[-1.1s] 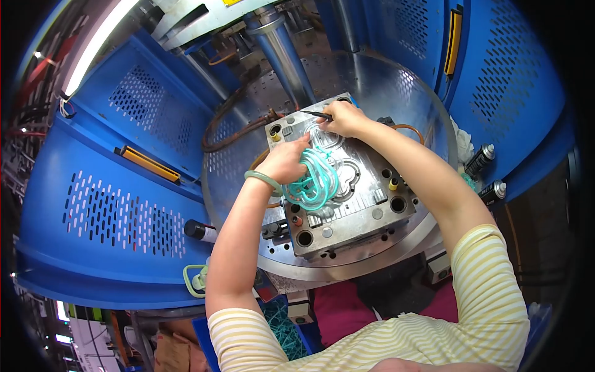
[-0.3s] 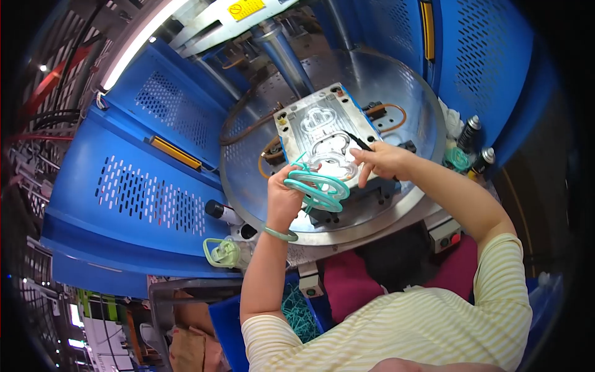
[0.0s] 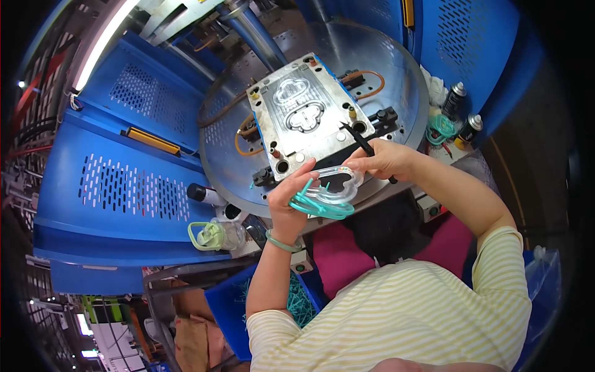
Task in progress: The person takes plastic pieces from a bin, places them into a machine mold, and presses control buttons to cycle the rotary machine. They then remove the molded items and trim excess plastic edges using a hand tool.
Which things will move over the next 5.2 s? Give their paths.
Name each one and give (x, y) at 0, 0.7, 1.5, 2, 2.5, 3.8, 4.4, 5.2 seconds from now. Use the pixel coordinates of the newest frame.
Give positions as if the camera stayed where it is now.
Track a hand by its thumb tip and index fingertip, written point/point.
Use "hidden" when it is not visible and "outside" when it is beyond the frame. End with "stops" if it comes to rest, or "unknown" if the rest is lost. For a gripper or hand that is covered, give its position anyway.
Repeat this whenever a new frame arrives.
black hand tool: (360, 140) (335, 110) (312, 86) (314, 84) (310, 95) (381, 64) (387, 68) (387, 66)
bunch of teal molded plastic pieces: (321, 205) (318, 205) (304, 177) (305, 177) (307, 173) (234, 160) stops
clear cloud-shaped plastic insert: (335, 184) (316, 152) (299, 115) (300, 115) (299, 114) (305, 115) stops
left hand: (315, 187)/(315, 172) (307, 192)/(313, 172) (287, 155)/(301, 128) (288, 155)/(302, 127) (290, 152)/(303, 127) (232, 147)/(238, 145) (226, 142)/(230, 136) (225, 143)/(230, 137)
right hand: (350, 167)/(349, 171) (330, 130)/(332, 124) (311, 102)/(311, 96) (312, 102)/(312, 98) (316, 115)/(314, 98) (373, 67)/(375, 80) (376, 68)/(379, 78) (375, 68)/(379, 77)

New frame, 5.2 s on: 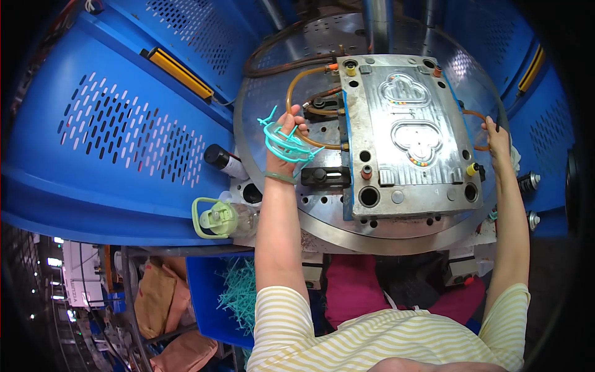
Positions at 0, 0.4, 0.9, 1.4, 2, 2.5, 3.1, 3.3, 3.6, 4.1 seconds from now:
black hand tool: (497, 122) (507, 139) (500, 252) (440, 295) hidden hidden (460, 295) (443, 310) (437, 326) (437, 323)
bunch of teal molded plastic pieces: (288, 142) (266, 176) (293, 295) (313, 315) (321, 314) (321, 312) (323, 307) (361, 314) (410, 322) (412, 329)
left hand: (289, 116)/(297, 110) (270, 156)/(269, 148) (287, 284)/(289, 276) (311, 306)/(312, 298) (320, 307)/(320, 298) (319, 306)/(321, 299) (320, 302)/(319, 296) (364, 307)/(363, 298) (403, 314)/(407, 305) (407, 326)/(416, 319)
right hand: (487, 117)/(483, 127) (500, 133)/(494, 140) (489, 249)/(483, 252) (439, 294)/(439, 290) (443, 292)/(458, 281) (444, 294)/(458, 283) (458, 292)/(458, 285) (438, 310)/(435, 302) (427, 332)/(424, 322) (427, 326)/(421, 325)

